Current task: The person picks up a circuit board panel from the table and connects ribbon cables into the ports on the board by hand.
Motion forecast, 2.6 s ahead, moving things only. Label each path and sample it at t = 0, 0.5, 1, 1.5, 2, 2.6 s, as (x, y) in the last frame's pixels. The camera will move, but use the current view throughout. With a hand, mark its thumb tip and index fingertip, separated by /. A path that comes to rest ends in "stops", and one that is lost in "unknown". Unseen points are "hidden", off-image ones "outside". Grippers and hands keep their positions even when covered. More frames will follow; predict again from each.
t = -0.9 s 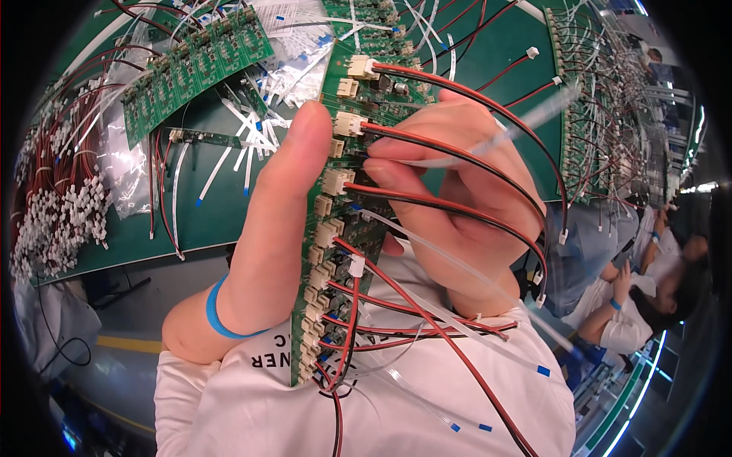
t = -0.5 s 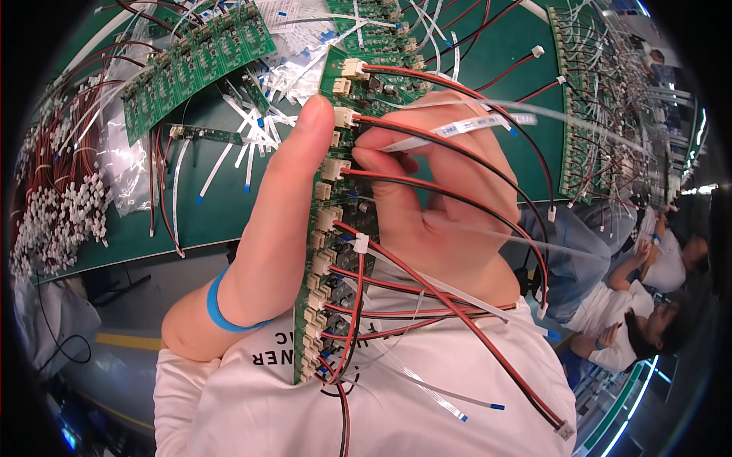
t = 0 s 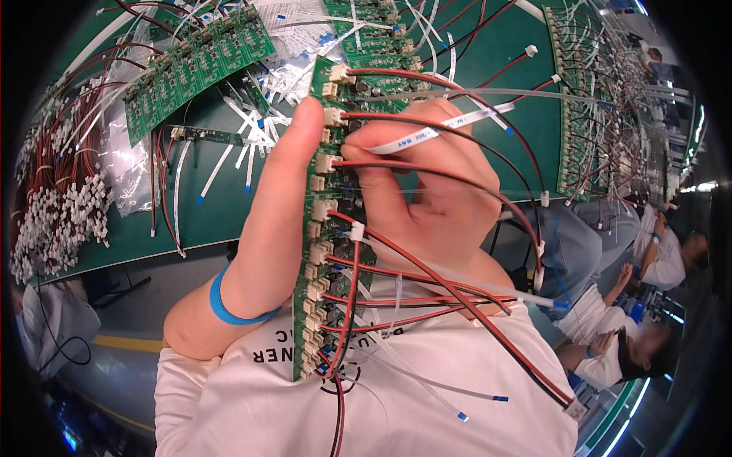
green circuit board panel with red-black wires: (327, 215) (337, 207) (308, 229) (310, 243) (323, 183) (352, 186)
white ribbon cable with blue tips: (437, 130) (468, 103) (364, 63) (409, 133) (331, 20) (364, 26)
white ribbon cable with blue tips: (492, 93) hidden hidden hidden (456, 71) (549, 149)
left hand: (287, 95)/(393, 111) (295, 96)/(398, 118) (282, 94)/(335, 93) (237, 102)/(302, 81) (231, 65)/(366, 44) (253, 71)/(405, 91)
right hand: (359, 145)/(365, 142) (394, 118)/(392, 79) (411, 128)/(431, 112) (405, 138)/(436, 129) (488, 125)/(489, 121) (474, 110)/(466, 122)

